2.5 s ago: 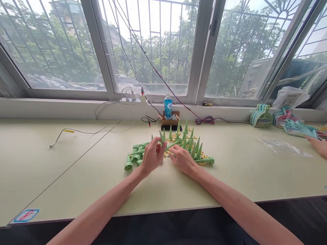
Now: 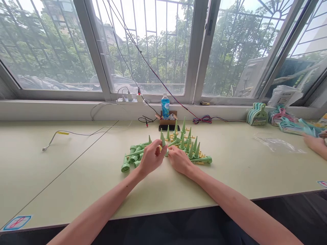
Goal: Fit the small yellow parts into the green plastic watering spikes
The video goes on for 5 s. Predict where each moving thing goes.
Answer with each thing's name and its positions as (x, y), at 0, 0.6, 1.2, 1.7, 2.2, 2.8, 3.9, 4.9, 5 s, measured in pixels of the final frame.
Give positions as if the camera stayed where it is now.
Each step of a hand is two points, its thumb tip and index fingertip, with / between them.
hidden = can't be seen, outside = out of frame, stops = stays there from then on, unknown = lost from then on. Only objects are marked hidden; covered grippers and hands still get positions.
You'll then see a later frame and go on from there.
green plastic watering spike: (163, 142) (168, 154) (167, 156) (167, 156) (167, 156) (167, 156) (167, 157) (165, 148) (164, 146)
left hand: (166, 147)/(162, 150) (169, 155)/(167, 155) (164, 143)/(166, 148) (163, 145)/(166, 144) (165, 147)/(169, 147) (165, 146)/(168, 148) (169, 147)/(165, 158) (167, 150)/(165, 155) (166, 148)/(165, 152)
right hand: (170, 155)/(168, 157) (174, 150)/(169, 147) (173, 149)/(169, 147) (173, 144)/(171, 144) (171, 145)/(170, 146) (171, 145)/(170, 144) (173, 142)/(174, 146) stops

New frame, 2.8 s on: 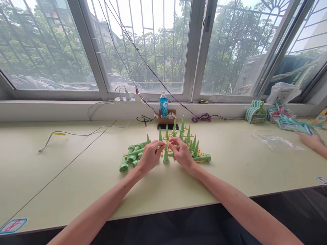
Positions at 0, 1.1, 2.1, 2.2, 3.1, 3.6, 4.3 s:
green plastic watering spike: (166, 156) (166, 156) (164, 147) (162, 145) stops
left hand: (163, 145)/(166, 147) (168, 146)/(164, 157) (166, 149)/(164, 154) (165, 147)/(164, 151) stops
right hand: (170, 144)/(169, 143) (172, 141)/(173, 145) (172, 141)/(173, 145) (172, 141)/(173, 145) (169, 146)/(170, 149) stops

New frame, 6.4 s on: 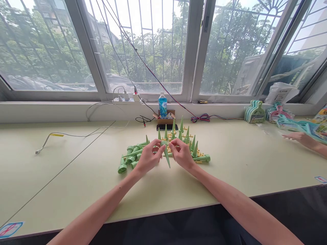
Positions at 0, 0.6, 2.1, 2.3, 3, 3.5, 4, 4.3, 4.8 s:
green plastic watering spike: (167, 154) (165, 150) (166, 147) (167, 146) (167, 144) (167, 143) (167, 143) (167, 143) (165, 145)
left hand: (166, 146)/(164, 146) (166, 149)/(165, 148) (165, 142)/(166, 155) (166, 144)/(165, 153) (167, 149)/(168, 148) (166, 150)/(169, 147) (165, 144)/(163, 146) (161, 139)/(162, 154) (163, 140)/(165, 160)

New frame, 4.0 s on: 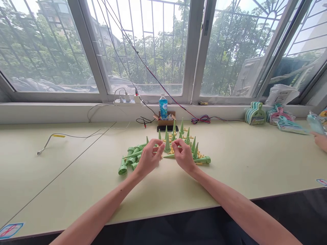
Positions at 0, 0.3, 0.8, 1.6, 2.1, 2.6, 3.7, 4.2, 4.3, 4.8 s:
green plastic watering spike: (168, 144) (168, 144) (166, 146) (167, 149) (168, 154) (168, 153) (167, 148) (169, 146) (168, 146) (165, 146)
left hand: (165, 145)/(164, 147) (161, 140)/(163, 155) (164, 141)/(166, 161) (167, 145)/(167, 160) (170, 150)/(167, 156) (170, 152)/(166, 154) (170, 153)/(166, 149) (164, 142)/(164, 154) (165, 142)/(166, 158) (163, 141)/(169, 161)

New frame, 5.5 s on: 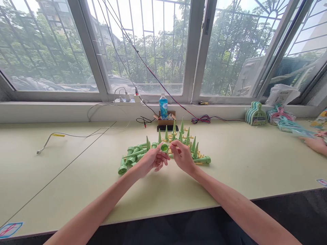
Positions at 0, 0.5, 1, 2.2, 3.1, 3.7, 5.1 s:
left hand: (164, 143)/(169, 159) (167, 147)/(166, 154) (169, 150)/(165, 154) (164, 142)/(166, 163) (169, 149)/(166, 159) (170, 155)/(162, 159) (161, 140)/(164, 158)

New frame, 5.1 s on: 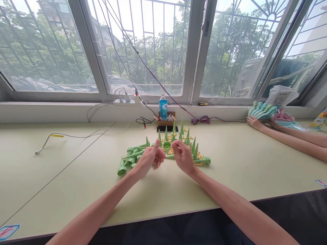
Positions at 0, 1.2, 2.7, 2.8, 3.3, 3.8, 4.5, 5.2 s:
green plastic watering spike: (167, 145) (164, 145) (166, 148) (166, 149) (167, 154) (167, 156) (166, 152) (165, 150)
left hand: (161, 141)/(164, 159) (169, 151)/(163, 155) (165, 144)/(168, 163) (166, 144)/(169, 163) (168, 148)/(167, 160) (170, 152)/(164, 158) (171, 155)/(166, 153) (168, 153)/(168, 151)

